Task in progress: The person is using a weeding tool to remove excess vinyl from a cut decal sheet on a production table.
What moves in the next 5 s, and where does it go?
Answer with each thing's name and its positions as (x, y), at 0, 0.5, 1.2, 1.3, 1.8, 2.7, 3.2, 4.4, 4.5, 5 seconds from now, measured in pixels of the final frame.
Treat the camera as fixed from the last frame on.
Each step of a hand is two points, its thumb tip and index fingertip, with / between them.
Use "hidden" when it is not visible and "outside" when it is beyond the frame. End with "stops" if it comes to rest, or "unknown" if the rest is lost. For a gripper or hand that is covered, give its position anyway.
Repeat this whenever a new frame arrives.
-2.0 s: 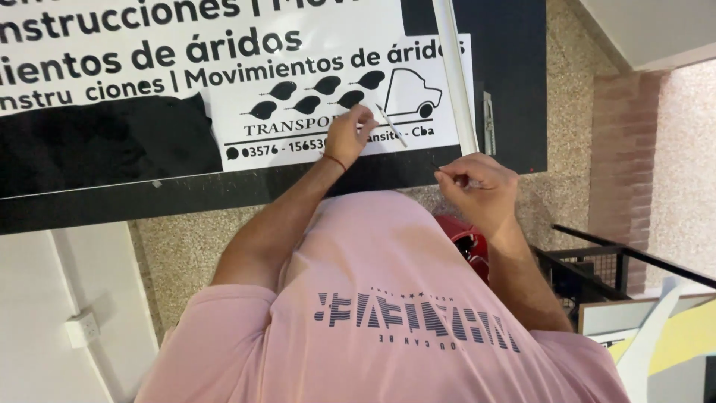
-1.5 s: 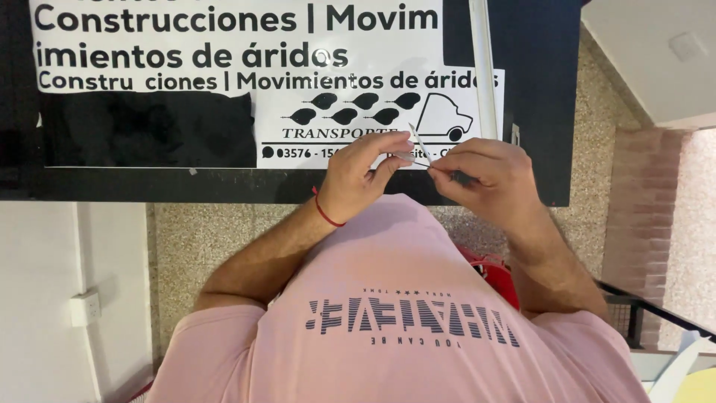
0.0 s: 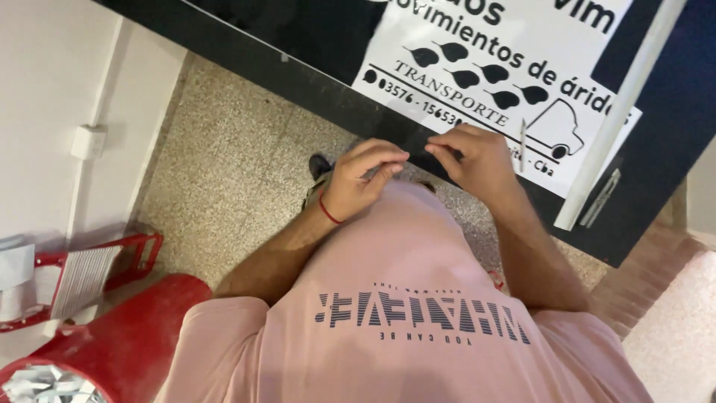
silver craft knife: (522, 146) (522, 146) (522, 146) (522, 146) (522, 146) (522, 146) (522, 146) (543, 142) (549, 156) (570, 198)
thin small vinyl scrap: (405, 161) (192, 119) outside outside outside hidden hidden hidden hidden hidden
left hand: (401, 164)/(408, 155) (202, 124)/(194, 108) outside outside outside outside outside/(116, 10) (360, 103)/(361, 98) (362, 101)/(364, 98) (406, 116)/(405, 113)
right hand: (428, 146)/(429, 142) (287, 60)/(282, 38) outside outside outside outside (269, 76)/(273, 65) (541, 152)/(547, 152) (550, 159)/(550, 172) (576, 194)/(574, 207)

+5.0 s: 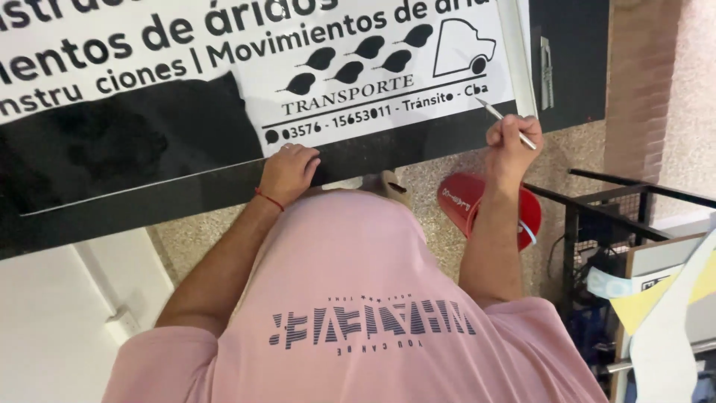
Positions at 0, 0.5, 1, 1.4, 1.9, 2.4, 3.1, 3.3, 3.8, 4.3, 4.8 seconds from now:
silver craft knife: (506, 123) (527, 113) (508, 110) (508, 110) (507, 109) (508, 108) (523, 85) (520, 85) (517, 88) (523, 84) (513, 83)
left hand: (318, 159)/(316, 155) (445, 146)/(448, 139) (493, 113)/(488, 95) (495, 105)/(493, 88) (496, 105)/(493, 88) (494, 104)/(491, 89) (495, 106)/(489, 89) (496, 105)/(490, 89) (495, 105)/(490, 89) (493, 107)/(487, 93) (491, 108)/(481, 92)
right hand: (509, 115)/(515, 126) (515, 105)/(519, 102) (495, 99)/(502, 98) (495, 98)/(500, 99) (495, 98)/(499, 100) (497, 98)/(502, 100) (507, 81)/(502, 84) (502, 81)/(501, 85) (497, 83)/(497, 87) (503, 81)/(503, 85) (494, 82)/(492, 87)

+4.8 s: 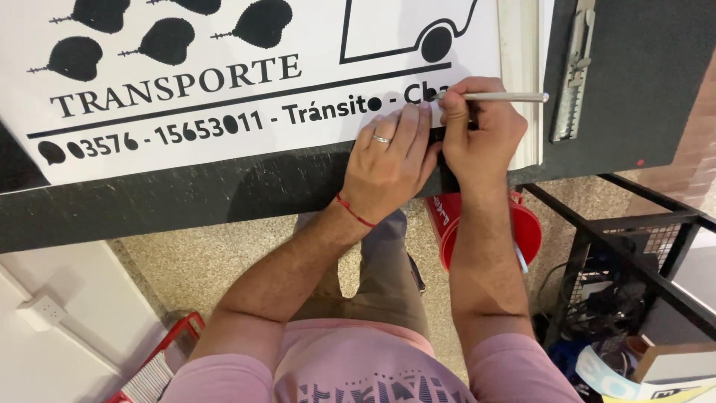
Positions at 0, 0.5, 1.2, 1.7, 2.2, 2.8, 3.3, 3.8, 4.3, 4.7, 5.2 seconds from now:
silver craft knife: (490, 96) (507, 72) (428, 122) (427, 117) (398, 143) (354, 150) (374, 140) (295, 167) (262, 157) (286, 131) (217, 174)
left hand: (440, 142)/(426, 105) (440, 141)/(426, 105) (386, 150)/(365, 112) (384, 148)/(364, 111) (336, 156)/(311, 131) (316, 152)/(299, 123) (319, 154)/(300, 121) (240, 174)/(218, 146) (217, 173)/(201, 141) (217, 173)/(199, 142) (175, 178)/(160, 152)
right hand: (450, 90)/(450, 96) (463, 71)/(464, 75) (392, 103)/(399, 110) (390, 99)/(397, 106) (358, 117)/(376, 124) (321, 122)/(331, 130) (337, 112)/(349, 124) (258, 151)/(273, 150) (229, 138)/(236, 145) (254, 118)/(272, 130) (183, 151)/(193, 164)

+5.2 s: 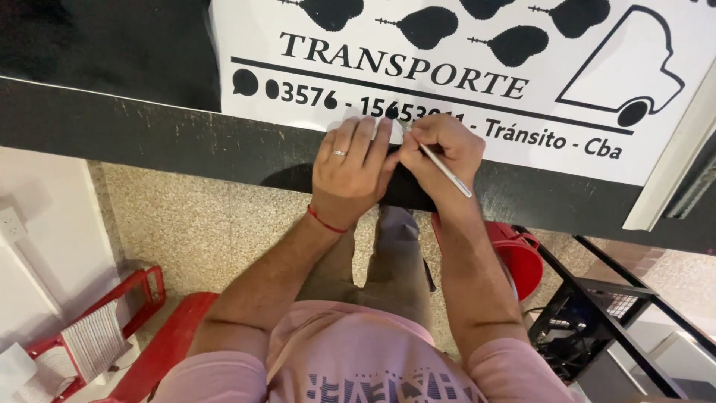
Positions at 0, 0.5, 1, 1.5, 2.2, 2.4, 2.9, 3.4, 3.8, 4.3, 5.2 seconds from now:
silver craft knife: (435, 160) (423, 160) (419, 167) (357, 146) (354, 154) (304, 136) (298, 136) (292, 134) (268, 136) (260, 132) (286, 118)
left hand: (403, 152)/(387, 122) (395, 148)/(387, 118) (355, 152)/(330, 119) (340, 147)/(319, 109) (295, 149)/(280, 120) (265, 135)/(249, 102) (260, 131)/(246, 99) (251, 141)/(234, 109) (225, 127)/(214, 102) (214, 126)/(207, 96) (219, 128)/(217, 96)
right hand: (406, 128)/(414, 143) (404, 126)/(406, 140) (385, 138)/(402, 151) (331, 115)/(336, 127) (320, 120)/(337, 136) (275, 107)/(283, 121) (267, 106)/(276, 120) (256, 105)/(273, 120) (238, 108)/(248, 121) (234, 102)/(244, 118) (255, 90)/(268, 105)

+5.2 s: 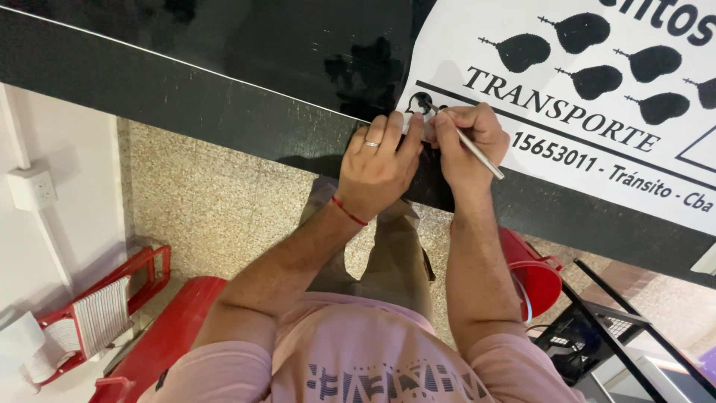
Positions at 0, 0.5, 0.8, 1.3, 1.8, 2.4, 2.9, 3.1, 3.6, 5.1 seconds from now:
silver craft knife: (467, 142) (470, 139) (469, 141) (468, 144) (453, 152) (450, 151) (453, 159) (456, 154) (452, 145) (460, 144)
left hand: (421, 145)/(419, 115) (421, 141)/(420, 113) (421, 142)/(416, 111) (421, 141)/(414, 108) (415, 138)/(410, 112) (406, 114)/(415, 96) (413, 107)/(415, 105) (411, 109)/(414, 108) (411, 108)/(413, 107) (425, 123)/(422, 122)
right hand: (440, 112)/(449, 127) (448, 109)/(453, 122) (445, 111)/(452, 123) (443, 115)/(449, 125) (426, 123)/(434, 130) (427, 122)/(432, 130) (429, 126)/(434, 136) (435, 123)/(440, 131) (432, 115)/(437, 120) (443, 114)/(449, 116)

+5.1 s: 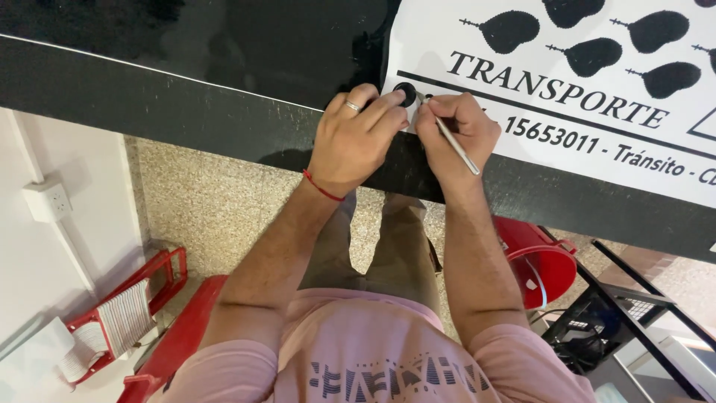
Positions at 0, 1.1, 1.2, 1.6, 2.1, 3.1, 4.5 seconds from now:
silver craft knife: (447, 134) (442, 138) (442, 142) (444, 134) (442, 132) (468, 124) outside
round black vinyl cutout: (405, 94) (406, 97) (405, 98) (403, 97) (403, 97) (402, 98) outside
left hand: (406, 116)/(404, 115) (408, 121)/(403, 117) (406, 124)/(401, 121) (399, 128)/(400, 124) (394, 127)/(403, 121) (405, 128)/(404, 122) outside
right hand: (427, 104)/(433, 106) (416, 108)/(423, 116) (417, 107)/(423, 117) (418, 106)/(427, 110) (416, 102)/(425, 107) (454, 99)/(436, 95) outside

